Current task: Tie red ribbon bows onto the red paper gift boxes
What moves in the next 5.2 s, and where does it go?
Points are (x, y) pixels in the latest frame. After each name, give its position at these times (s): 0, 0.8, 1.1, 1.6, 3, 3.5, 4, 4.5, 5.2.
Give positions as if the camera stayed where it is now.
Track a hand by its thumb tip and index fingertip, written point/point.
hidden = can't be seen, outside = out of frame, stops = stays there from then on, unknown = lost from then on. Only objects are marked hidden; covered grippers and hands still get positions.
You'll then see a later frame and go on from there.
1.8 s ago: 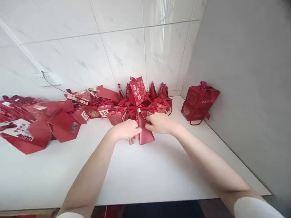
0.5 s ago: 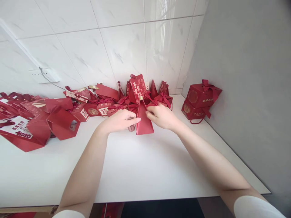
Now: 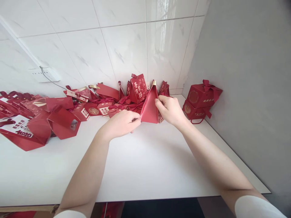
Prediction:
left hand: (139, 122)/(132, 127) (138, 115)/(136, 116) (139, 118)/(137, 120) (143, 136)/(141, 125) (141, 122)/(140, 124) (140, 123)/(139, 125) (136, 114)/(134, 114) (133, 113)/(132, 114) (141, 122)/(135, 105)
right hand: (157, 100)/(164, 107) (157, 93)/(152, 104) (155, 94)/(152, 106) (145, 117)/(150, 122) (159, 115)/(158, 119) (159, 116)/(163, 122) (157, 116)/(156, 117) (156, 120)/(155, 124) (156, 120)/(145, 123)

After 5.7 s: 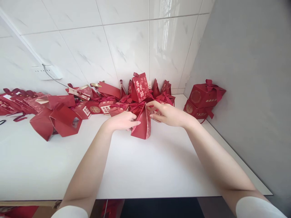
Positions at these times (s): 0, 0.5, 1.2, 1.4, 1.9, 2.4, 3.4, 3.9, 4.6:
left hand: (142, 124)/(131, 125) (141, 131)/(136, 131) (151, 119)/(146, 122) (149, 132)/(151, 100) (133, 101)/(138, 91) (127, 92)/(141, 92) (134, 115)/(135, 114) (132, 116)/(132, 115) (133, 120)/(133, 116)
right hand: (152, 115)/(147, 109) (155, 125)/(162, 128) (156, 120)/(163, 122) (158, 106)/(165, 112) (150, 114)/(149, 114) (148, 120)/(147, 117) (159, 115)/(157, 120) (156, 116)/(154, 117) (155, 116)/(155, 118)

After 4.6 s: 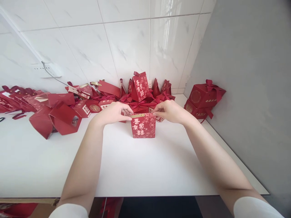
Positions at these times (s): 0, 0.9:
left hand: (133, 119)/(133, 115) (137, 122)/(127, 123)
right hand: (155, 115)/(155, 117) (146, 112)/(147, 116)

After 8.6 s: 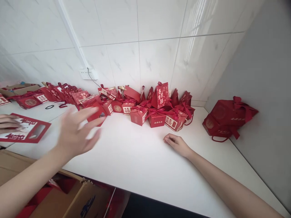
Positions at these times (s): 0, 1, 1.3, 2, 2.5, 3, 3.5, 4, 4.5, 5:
left hand: (102, 124)/(100, 115) (153, 117)/(149, 112) (155, 124)/(153, 120) (155, 120)/(157, 119) (155, 122)/(156, 121) (155, 123)/(155, 119) (156, 124)/(154, 126) (156, 126)/(154, 123) (156, 124)/(155, 123) (158, 124)/(156, 125)
right hand: (166, 139)/(166, 143) (170, 138)/(170, 125) (167, 137)/(166, 129) (165, 138)/(164, 129) (165, 129)/(167, 116) (161, 123)/(163, 128) (161, 125)/(163, 127) (159, 122)/(162, 125) (160, 124)/(162, 124) (160, 115)/(163, 121)

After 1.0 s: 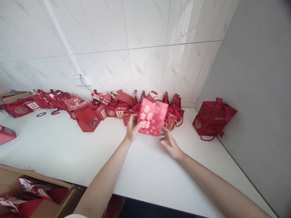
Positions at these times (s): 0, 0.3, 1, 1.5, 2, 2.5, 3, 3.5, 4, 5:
left hand: (143, 122)/(139, 117) (145, 128)/(144, 124) (145, 124)/(146, 123) (144, 126)/(146, 125) (145, 127)/(145, 123) (146, 128)/(145, 129) (147, 129)/(145, 127) (146, 128)/(146, 126) (147, 128)/(147, 129) (138, 123)/(144, 122)
right hand: (160, 140)/(160, 128) (157, 140)/(157, 132) (156, 141)/(155, 132) (154, 132)/(156, 120) (150, 127)/(153, 132) (150, 129)/(152, 130) (149, 126)/(152, 129) (149, 128)/(151, 127) (148, 120)/(152, 124) (155, 128)/(155, 122)

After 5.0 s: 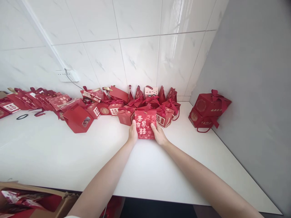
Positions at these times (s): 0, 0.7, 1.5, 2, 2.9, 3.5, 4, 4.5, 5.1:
right hand: (152, 124)/(151, 118) (156, 122)/(151, 120) (151, 128)/(150, 121) (152, 128)/(154, 118) (151, 127)/(152, 119) (153, 130)/(149, 121) (145, 152)/(144, 125) (147, 136)/(150, 118) (148, 133)/(151, 117)

